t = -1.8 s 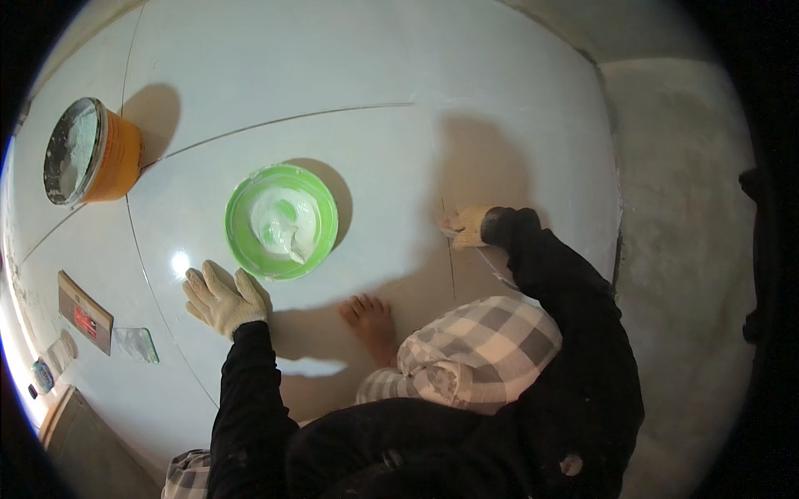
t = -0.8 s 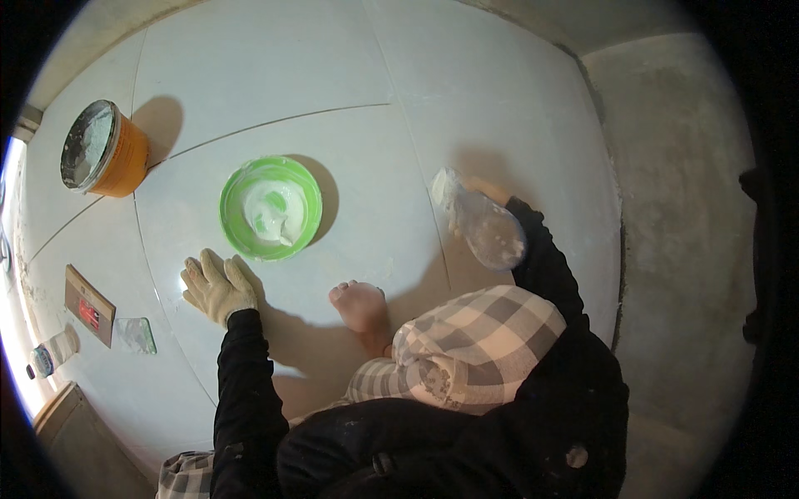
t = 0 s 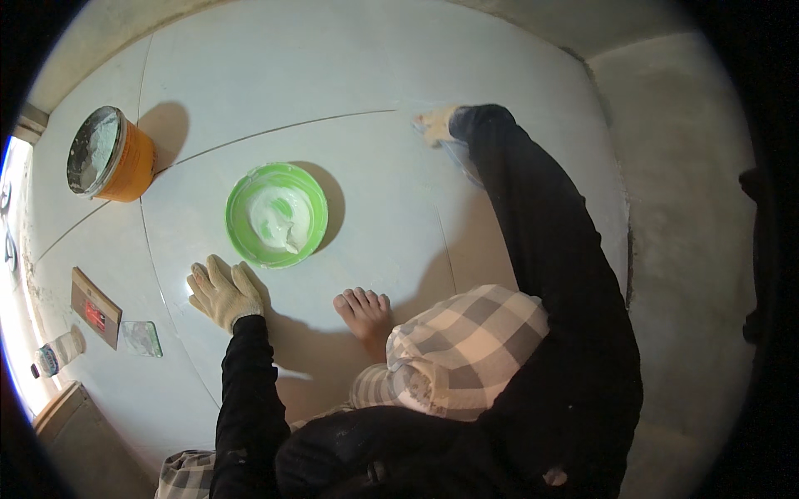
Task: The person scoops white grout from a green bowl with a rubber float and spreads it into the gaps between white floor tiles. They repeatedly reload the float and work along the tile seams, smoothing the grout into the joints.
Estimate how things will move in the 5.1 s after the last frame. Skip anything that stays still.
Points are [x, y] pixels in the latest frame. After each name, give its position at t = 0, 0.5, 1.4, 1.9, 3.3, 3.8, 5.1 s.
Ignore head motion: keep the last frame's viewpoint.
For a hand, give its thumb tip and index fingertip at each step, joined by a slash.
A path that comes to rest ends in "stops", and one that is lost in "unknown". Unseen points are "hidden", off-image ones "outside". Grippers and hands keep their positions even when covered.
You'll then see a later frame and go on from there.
green plastic bowl: [277, 215] [277, 215] [318, 236] [315, 210] [299, 176] stops
blue rubber flip-flop: [454, 152] [466, 296] [388, 253] [368, 256] [475, 213] [490, 221] [485, 275]
left hand: [235, 268]/[207, 258] [215, 264]/[197, 261] [298, 258]/[293, 242] [331, 253]/[293, 215] [286, 282]/[215, 245] [281, 286]/[217, 242] [270, 322]/[243, 236]
right hand: [434, 142]/[422, 130] [438, 274]/[429, 256] [349, 240]/[347, 210] [326, 229]/[326, 223] [437, 184]/[427, 161] [453, 198]/[440, 179] [455, 243]/[454, 228]

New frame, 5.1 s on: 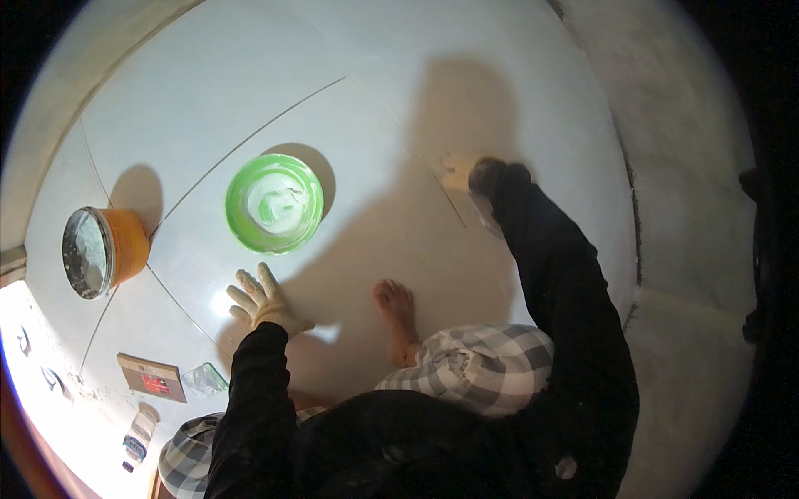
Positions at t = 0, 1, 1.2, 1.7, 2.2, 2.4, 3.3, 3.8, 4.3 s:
blue rubber flip-flop: [481, 207] [488, 210] [438, 118] [477, 198] [486, 206] [481, 197] [464, 201] stops
left hand: [311, 326]/[255, 267] [315, 324]/[256, 265] [314, 325]/[259, 268] [316, 325]/[259, 268] [239, 253]/[216, 244] [253, 264]/[220, 257] unknown
right hand: [443, 187]/[437, 171] [451, 194]/[434, 178] [403, 109]/[384, 94] [453, 191]/[435, 174] [467, 171]/[457, 185] [451, 168]/[446, 161] [441, 149]/[428, 138] [425, 150]/[428, 145] [385, 283]/[368, 266]

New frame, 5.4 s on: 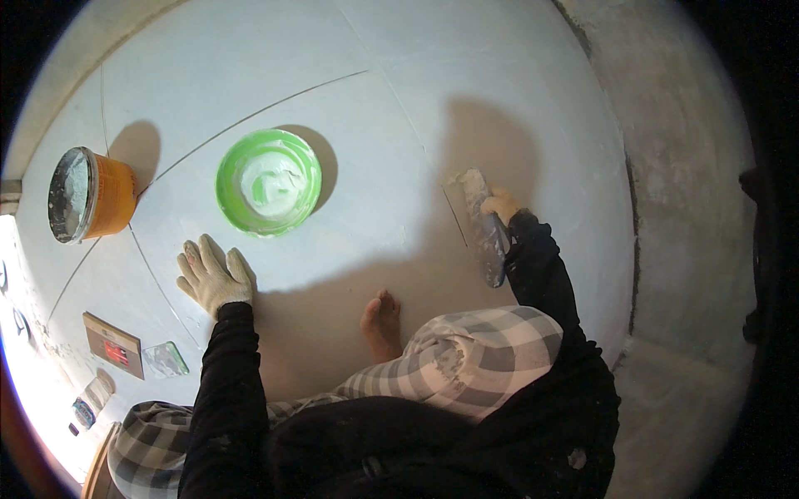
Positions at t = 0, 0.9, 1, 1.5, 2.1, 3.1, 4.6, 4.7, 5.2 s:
blue rubber flip-flop: [483, 227] [481, 195] [472, 187] [483, 151] [478, 199] [449, 223] [487, 235] [488, 232] [490, 217]
right hand: [477, 208]/[474, 196] [457, 166]/[453, 142] [444, 162]/[440, 138] [463, 134]/[438, 117] [454, 172]/[440, 156] [434, 196]/[430, 172] [465, 220]/[460, 214] [474, 202]/[464, 194] [475, 205]/[447, 200]

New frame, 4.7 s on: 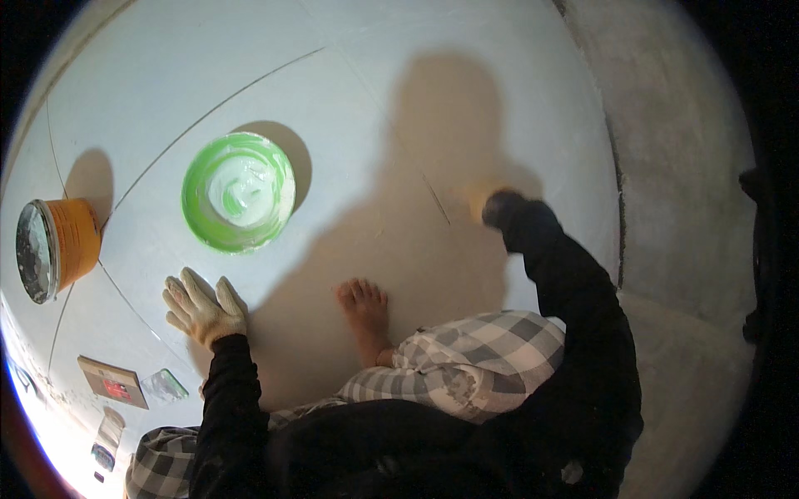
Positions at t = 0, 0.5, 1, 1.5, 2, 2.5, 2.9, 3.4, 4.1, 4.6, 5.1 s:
green plastic bowl: [238, 192] [238, 192] [238, 192] [238, 192] [258, 198] [276, 210] [277, 217] [249, 197] stops
blue rubber flip-flop: [482, 232] [482, 213] [399, 142] [413, 256] [423, 263] [415, 164] [369, 121] [463, 222] [459, 225] [480, 176] [430, 103]
left hand: [219, 281]/[182, 271] [219, 280]/[182, 269] [221, 279]/[184, 267] [169, 252]/[164, 246] [215, 186]/[221, 173] [221, 182]/[242, 184] [241, 164]/[248, 169] [187, 187]/[218, 175] [166, 208]/[201, 194] [167, 211]/[204, 196] [166, 215]/[201, 200]
right hand: [463, 197]/[451, 187] [465, 198]/[433, 194] [373, 145]/[382, 143] [392, 250]/[380, 243] [409, 258]/[392, 240] [372, 180]/[342, 174] [317, 174]/[299, 166] [446, 209]/[426, 188] [438, 212]/[414, 191] [439, 174]/[423, 167] [382, 113]/[380, 106]

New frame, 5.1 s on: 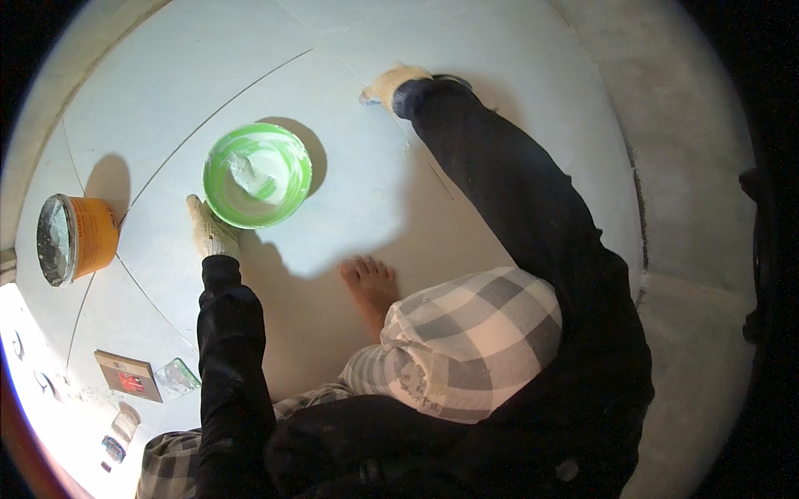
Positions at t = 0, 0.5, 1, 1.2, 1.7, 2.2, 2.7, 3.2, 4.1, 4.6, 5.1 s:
green plastic bowl: [257, 176] [264, 173] [259, 174] [262, 173] [261, 176] [262, 174] [262, 178] [264, 176] [268, 179] [267, 180] [287, 173]
blue rubber flip-flop: [424, 87] [497, 218] [456, 185] [471, 200] [475, 152] [455, 211] [430, 96] [455, 145] [492, 234] [511, 211] [397, 141]
left hand: [184, 201]/[217, 188] [190, 187]/[225, 178] [194, 174]/[224, 163] [194, 172]/[223, 160] [195, 176]/[224, 165] [197, 174]/[227, 164] [196, 178]/[224, 167] [194, 177]/[224, 161] [194, 175]/[229, 163] [198, 173]/[230, 162] [243, 157]/[245, 161]
right hand: [380, 100]/[379, 95] [474, 204]/[465, 189] [436, 171]/[428, 150] [448, 200]/[437, 191] [437, 162]/[428, 155] [432, 200]/[434, 192] [378, 111]/[373, 108] [456, 169]/[445, 164] [458, 229]/[454, 219] [461, 213]/[466, 210] [366, 162]/[340, 150]

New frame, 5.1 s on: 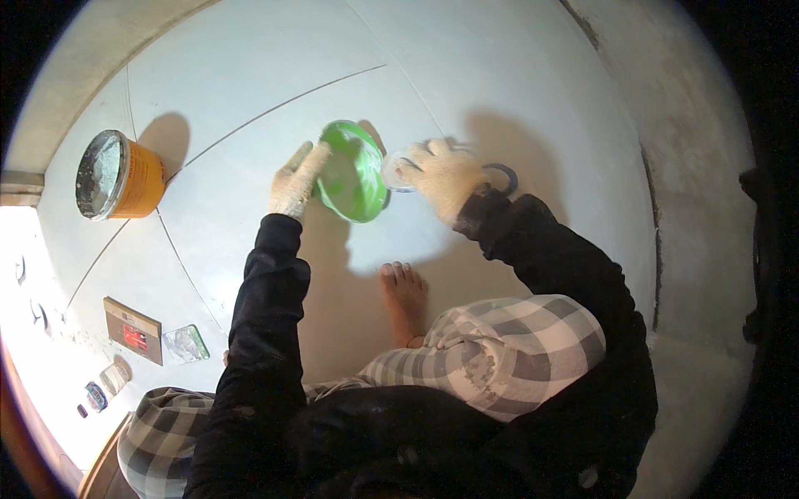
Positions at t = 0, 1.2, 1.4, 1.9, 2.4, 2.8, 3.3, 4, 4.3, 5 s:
green plastic bowl: [350, 172] [340, 190] [337, 191] [339, 189] [333, 190] [332, 190] [330, 193] [326, 196] [347, 193] [309, 192]
blue rubber flip-flop: [459, 172] [518, 272] [510, 273] [535, 192] [560, 285] [528, 232] [546, 224] [547, 259] [493, 261] [427, 233]
left hand: [321, 147]/[313, 150] [269, 166]/[300, 170] [268, 169]/[299, 173] [272, 169]/[298, 172] [263, 169]/[291, 173] [264, 171]/[289, 174] [259, 172]/[289, 176] [259, 164]/[295, 171] [293, 152]/[326, 160] [252, 158]/[288, 162]
right hand: [429, 183]/[409, 166] [511, 249]/[511, 236] [497, 244]/[496, 223] [498, 193]/[481, 183] [511, 268]/[512, 266] [480, 233]/[474, 227] [540, 220]/[533, 208] [529, 235]/[531, 233] [492, 225]/[487, 216] [417, 224]/[426, 202]

